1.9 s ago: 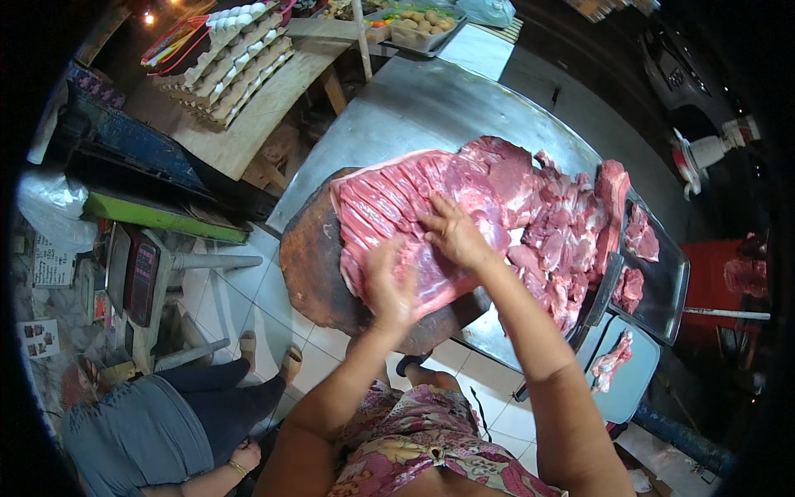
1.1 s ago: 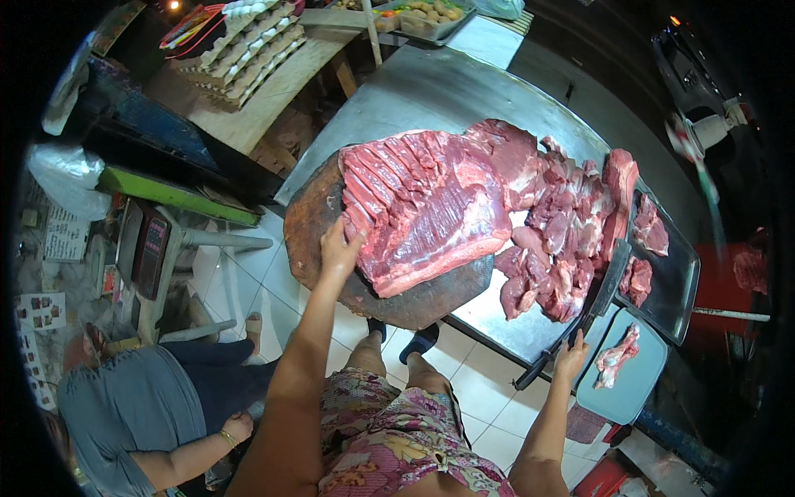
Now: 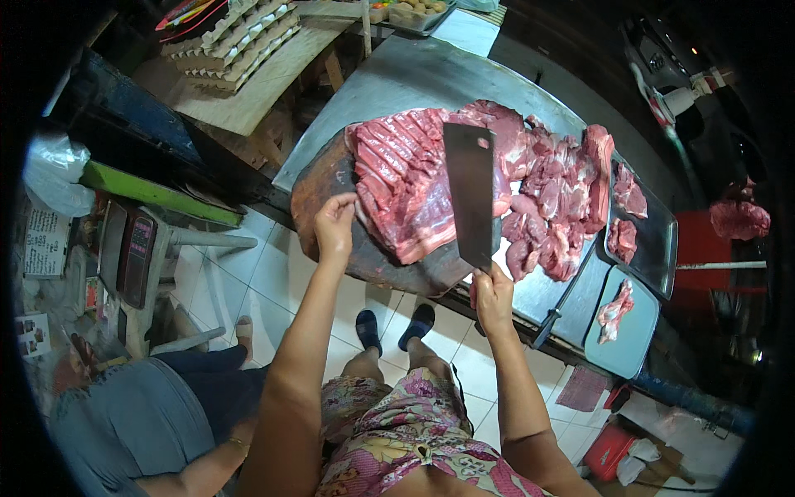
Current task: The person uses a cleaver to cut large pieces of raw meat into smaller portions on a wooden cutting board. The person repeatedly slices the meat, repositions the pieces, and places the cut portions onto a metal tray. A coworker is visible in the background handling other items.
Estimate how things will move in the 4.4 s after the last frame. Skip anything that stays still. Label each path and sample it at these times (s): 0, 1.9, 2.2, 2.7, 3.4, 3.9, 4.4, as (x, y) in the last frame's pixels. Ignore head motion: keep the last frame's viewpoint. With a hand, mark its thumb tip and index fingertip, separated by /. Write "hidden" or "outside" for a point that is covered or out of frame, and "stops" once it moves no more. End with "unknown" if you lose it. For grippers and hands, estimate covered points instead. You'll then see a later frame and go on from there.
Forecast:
large slab of pork belly: (416, 184) (397, 188) (424, 185) (418, 192) (418, 192) (420, 192) (431, 188)
steel cleaver: (471, 195) (457, 164) (379, 154) (386, 166) (378, 240) (401, 220) (414, 211)
short pork belly slice: hidden hidden (352, 244) (343, 249) (304, 234) stops
left hand: (353, 206)/(355, 197) (380, 227)/(363, 213) (373, 226)/(356, 208) (361, 236)/(350, 221) (323, 218)/(311, 193) (393, 238)/(389, 231) (396, 234)/(389, 226)
right hand: (476, 271)/(472, 276) (425, 251)/(424, 256) (424, 248)/(424, 251) (426, 260)/(426, 255) (417, 284)/(424, 290) (433, 264)/(437, 272) (435, 262)/(436, 267)

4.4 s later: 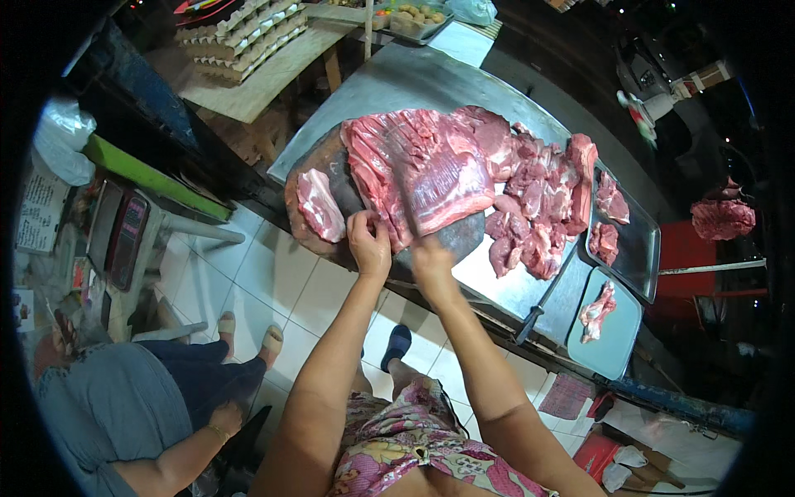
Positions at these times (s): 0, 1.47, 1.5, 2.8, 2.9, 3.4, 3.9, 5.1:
steel cleaver: (404, 189) (558, 81) (565, 99) (358, 168) (360, 173) (571, 192) (547, 127) (617, 144)
medium pork belly slice: hidden (373, 210) (374, 210) (344, 218) (336, 212) (317, 214) stops
left hand: (384, 224)/(378, 216) (359, 221)/(360, 201) (359, 221)/(360, 200) (330, 213)/(326, 183) (324, 213)/(318, 182) (381, 238)/(380, 235) (397, 227)/(390, 215) (383, 223)/(369, 207)
right hand: (420, 248)/(421, 254) (427, 173)/(415, 186) (420, 171)/(409, 185) (378, 208)/(386, 216) (381, 217)/(388, 224) (453, 246)/(447, 247) (478, 234)/(467, 246) (534, 226)/(500, 228)

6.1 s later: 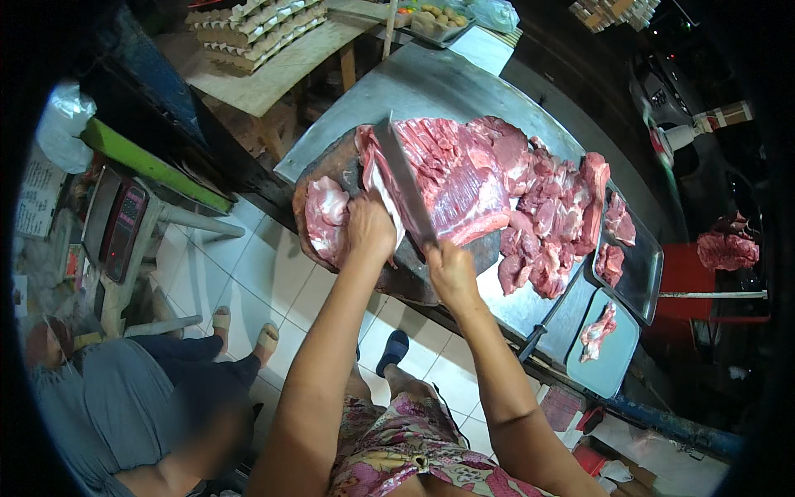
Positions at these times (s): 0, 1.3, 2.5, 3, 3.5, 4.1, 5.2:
steel cleaver: (404, 180) (367, 104) (366, 149) (392, 139) (414, 250) (432, 210) (500, 163)
long pork belly slice: (380, 196) (380, 210) (375, 231) (376, 228) (364, 227) (355, 222) (355, 222)
left hand: (382, 211)/(374, 192) (352, 181)/(345, 179) (357, 191)/(353, 181) (346, 189)/(341, 178) (330, 183)/(323, 169) (421, 250)/(408, 235) (425, 239)/(414, 217)
right hand: (432, 246)/(436, 252) (396, 167)/(404, 175) (383, 198)/(389, 205) (412, 208)/(415, 213) (444, 301)/(449, 308) (462, 270)/(466, 278) (512, 250)/(507, 256)

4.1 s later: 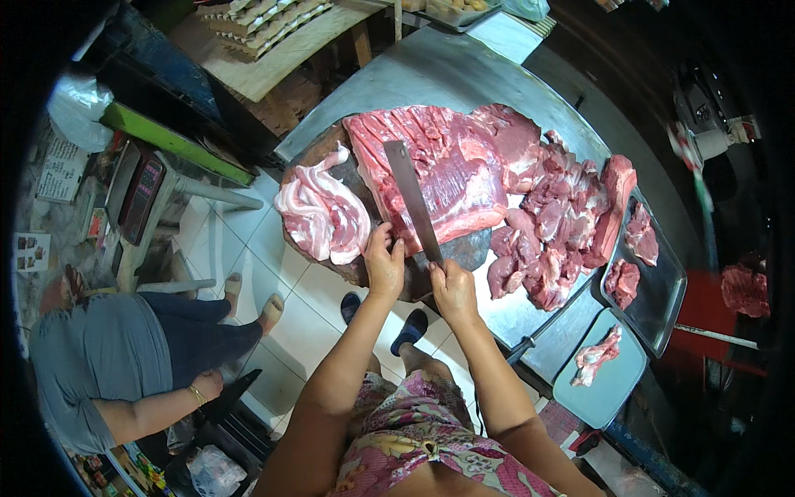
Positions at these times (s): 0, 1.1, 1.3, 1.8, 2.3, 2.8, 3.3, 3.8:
steel cleaver: (411, 199) (474, 151) (695, 274) (437, 198) (442, 206) (712, 145) (517, 112) (411, 151)
left hand: (399, 240)/(388, 223) (406, 228)/(395, 205) (408, 228)/(396, 205) (405, 221)/(390, 201) (409, 220)/(392, 201) (400, 214)/(380, 194) (391, 211)/(378, 194) (391, 176)/(376, 146)
right hand: (435, 265)/(441, 274) (481, 251)/(476, 257) (553, 247)/(534, 241) (461, 259)/(466, 265) (459, 251)/(465, 257) (599, 214)/(566, 220) (502, 232)/(497, 237) (428, 204)/(437, 215)

